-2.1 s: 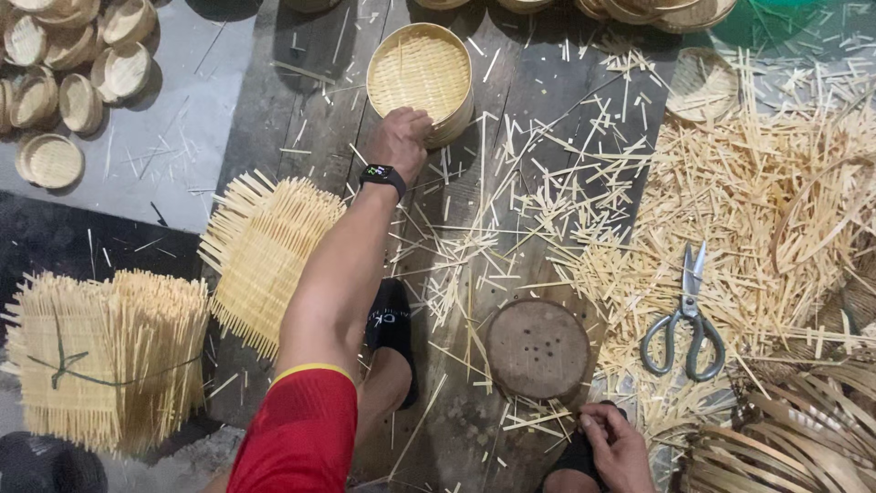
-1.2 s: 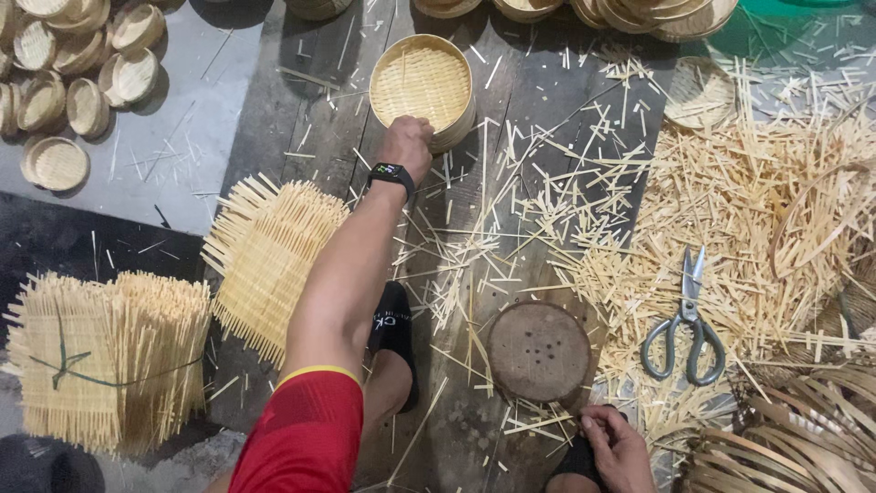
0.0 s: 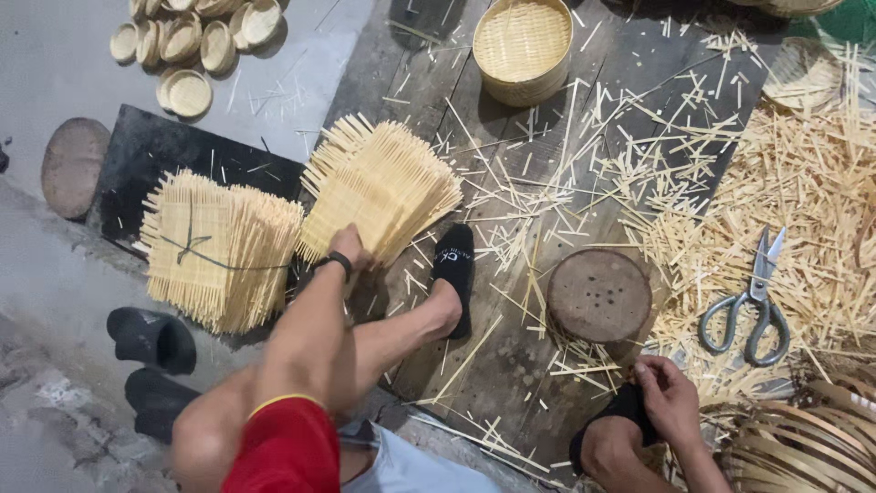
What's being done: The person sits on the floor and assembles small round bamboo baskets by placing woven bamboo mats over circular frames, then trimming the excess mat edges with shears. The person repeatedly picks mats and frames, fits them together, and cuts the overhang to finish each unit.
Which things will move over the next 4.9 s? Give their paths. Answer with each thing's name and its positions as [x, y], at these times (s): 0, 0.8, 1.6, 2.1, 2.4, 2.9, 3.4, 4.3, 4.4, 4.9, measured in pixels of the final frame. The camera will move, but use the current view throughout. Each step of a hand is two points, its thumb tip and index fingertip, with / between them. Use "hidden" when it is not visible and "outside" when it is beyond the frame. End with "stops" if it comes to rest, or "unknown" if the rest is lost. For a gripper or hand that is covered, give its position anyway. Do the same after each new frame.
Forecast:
square woven bamboo mat: [364, 200] [622, 285] [645, 321] stops
thin bamboo ring: hidden hidden hidden outside outside [699, 340] [697, 390] hidden hidden hidden
left hand: [369, 261]/[354, 236] [571, 335]/[576, 289] [559, 260]/[530, 236] [569, 248]/[549, 219] [641, 271]/[629, 246] [724, 327]/[717, 339] [668, 291]/[680, 352] [620, 228]/[629, 250] [611, 221]/[602, 239] [638, 245]/[621, 223]
right hand: [641, 368]/[641, 362] [644, 311]/[652, 303] outside outside outside [784, 424]/[817, 376] [671, 364]/[667, 358] [598, 365]/[681, 297] [568, 392]/[667, 300] outside

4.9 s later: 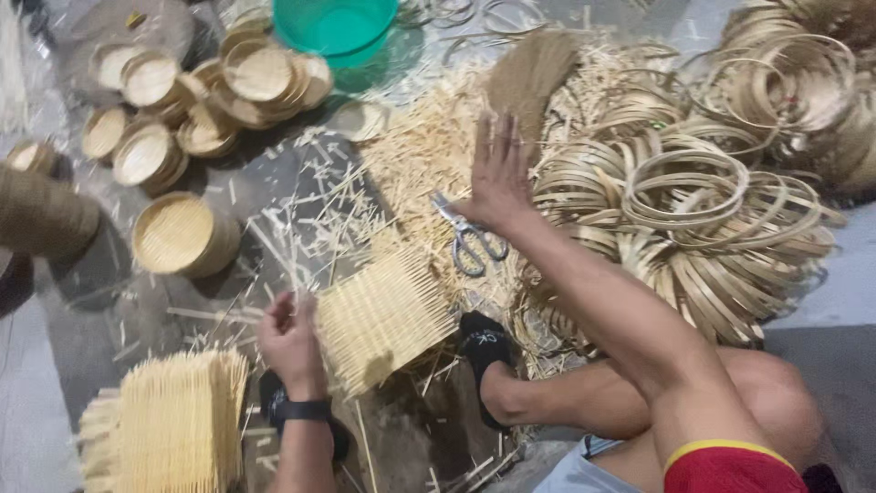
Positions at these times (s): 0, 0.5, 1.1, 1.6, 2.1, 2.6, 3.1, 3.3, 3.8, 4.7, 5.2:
thin bamboo ring: hidden hidden hidden [707, 106] [588, 192] [446, 353] [368, 269] [389, 287] [380, 293] [380, 312] [389, 325]
left hand: [306, 294]/[290, 291] [341, 268]/[336, 267] [334, 295]/[327, 281] [272, 308]/[268, 305] [334, 252]/[333, 250] [311, 268]/[347, 322] [245, 288]/[276, 288] [298, 281]/[311, 292] [287, 286]/[291, 311] [324, 311]/[327, 334] [319, 294]/[324, 322]
right hand: [438, 205]/[468, 132] [340, 474]/[329, 407] [358, 315]/[365, 313] [689, 163]/[700, 154] [577, 149]/[569, 142] [366, 324]/[346, 312] [389, 223]/[377, 251] [386, 225]/[388, 251] [378, 241]/[405, 267] [372, 296]/[397, 305] [365, 268]/[387, 294]

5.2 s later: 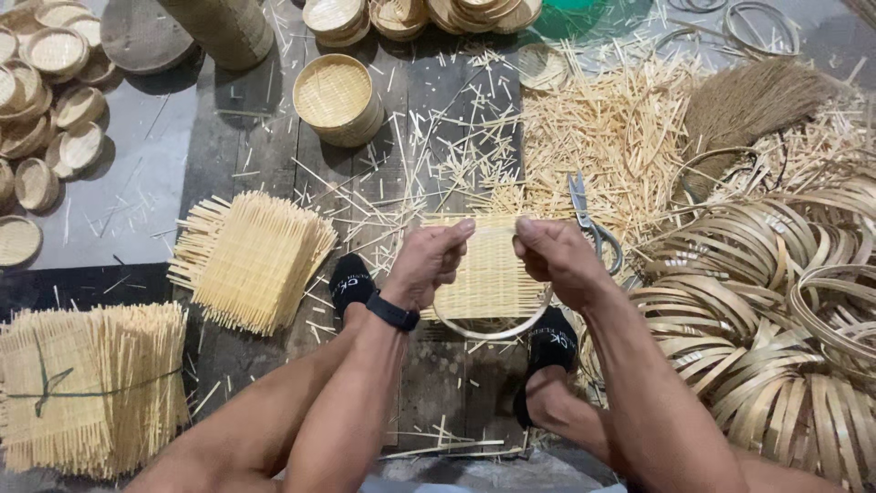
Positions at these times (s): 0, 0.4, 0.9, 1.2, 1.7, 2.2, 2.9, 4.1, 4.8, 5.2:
thin bamboo ring: [491, 283] [493, 293] [674, 120] stops
thin bamboo ring: hidden hidden outside outside outside [557, 235] [540, 249] [771, 136] stops
thin bamboo ring: hidden hidden hidden hidden hidden hidden hidden outside [607, 298] [545, 322]
left hand: [469, 224]/[458, 251] [476, 231]/[476, 252] [441, 231]/[436, 225] [435, 235]/[433, 233] [506, 238]/[499, 225] [487, 189]/[509, 192] [484, 240]/[503, 239] [467, 252]/[469, 250] [573, 229]/[586, 234] [518, 217]/[528, 268]
right hand: [522, 224]/[528, 259] [532, 228]/[528, 239] [825, 249]/[836, 249] outside outside [636, 210]/[625, 221] [631, 167]/[604, 189] outside [631, 235]/[637, 229] [535, 273]/[534, 254]

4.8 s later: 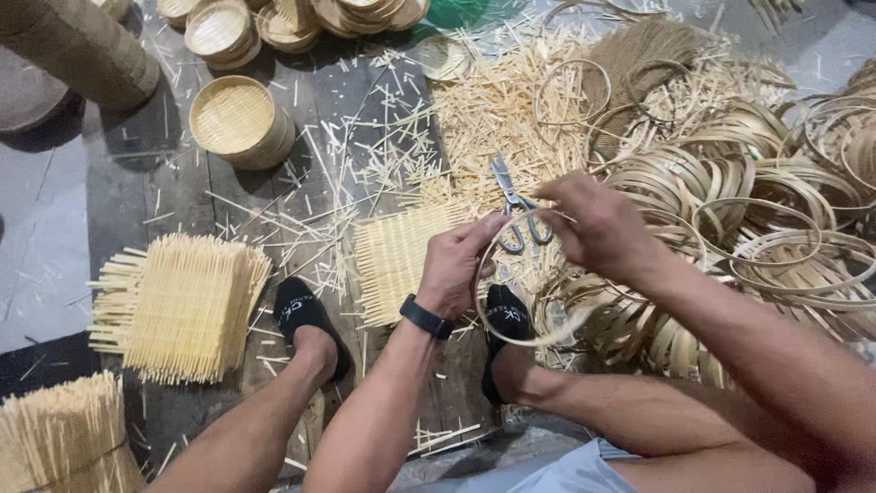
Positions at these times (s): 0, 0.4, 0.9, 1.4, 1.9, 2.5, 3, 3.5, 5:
thin bamboo ring: [537, 277] [483, 314] [461, 314] [452, 298] [415, 251] [414, 255] [414, 246] [414, 271] [421, 270]
left hand: [491, 219]/[506, 220] [437, 219]/[457, 265] [411, 224]/[430, 263] [407, 239]/[407, 268] [351, 235]/[363, 260] [341, 220]/[347, 249] [354, 223]/[367, 236] [372, 278]/[366, 273] [396, 238]/[393, 230]
right hand: [543, 213]/[547, 207] [463, 269]/[457, 252] [430, 256]/[432, 237] [464, 225]/[480, 246] [487, 202]/[466, 227] [486, 216]/[478, 250] [471, 223]/[468, 221] [448, 253]/[452, 247] [408, 328]/[397, 260]

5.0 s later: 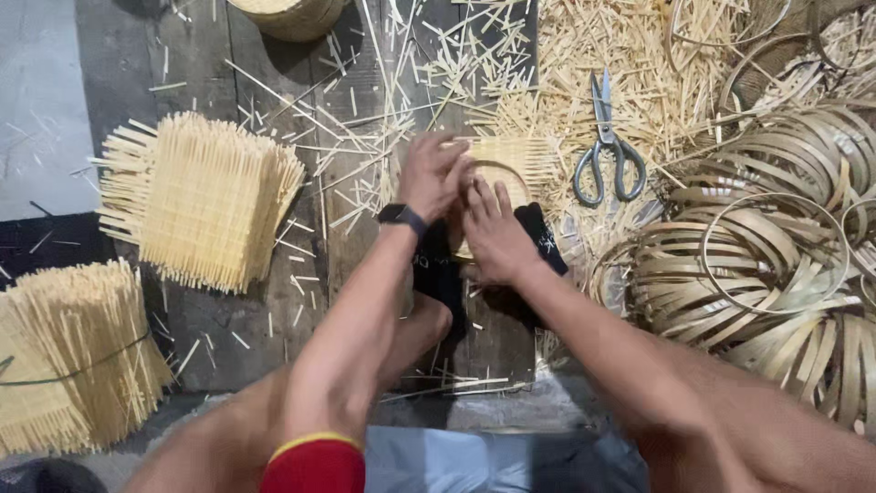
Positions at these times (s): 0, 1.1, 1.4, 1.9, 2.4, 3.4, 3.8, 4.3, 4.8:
square woven bamboo mat: [490, 199] [480, 191] [479, 186] [473, 181] [472, 172] [474, 184] [474, 187] [481, 187] [486, 194]
metal shears: [606, 140] [606, 140] [606, 140] [592, 146] [598, 176] [545, 196] [538, 193] stops
thin bamboo ring: [486, 208] [477, 202] [473, 189] [461, 186] [464, 182] [469, 194] [467, 197] [474, 197] [479, 205]
left hand: [462, 160]/[460, 147] [465, 145]/[458, 163] [472, 170]/[458, 154] [445, 222]/[436, 197] [483, 211]/[447, 148] [481, 224]/[456, 162] [484, 225]/[454, 168] [481, 226]/[468, 168] [469, 234]/[487, 180]
right hand: [458, 274]/[460, 191] [490, 147]/[482, 155] [625, 115]/[640, 136] [582, 196]/[611, 181] [574, 200]/[580, 212] [559, 210]/[580, 202] [555, 209]/[574, 196] [556, 205]/[576, 191] [548, 207]/[569, 190]

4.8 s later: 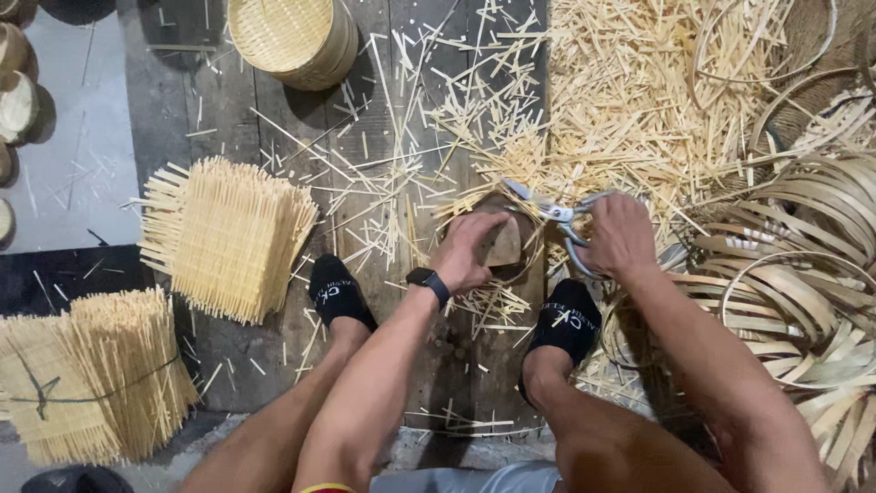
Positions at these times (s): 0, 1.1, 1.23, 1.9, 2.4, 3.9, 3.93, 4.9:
metal shears: [563, 215] [564, 220] [564, 219] [566, 220] [562, 218] [637, 176] stops
left hand: [483, 269]/[501, 215] [509, 272]/[478, 207] [514, 260]/[463, 207] [502, 268]/[466, 209] [483, 271]/[496, 213] [458, 209]/[447, 197] [462, 210]/[452, 199] [453, 249]/[450, 246]
right hand: [574, 237]/[598, 219] [597, 243]/[603, 223] [591, 248]/[602, 228] [582, 242]/[602, 227] [574, 244]/[597, 219] [613, 217]/[635, 206] [611, 217]/[633, 204] [545, 253]/[551, 250]

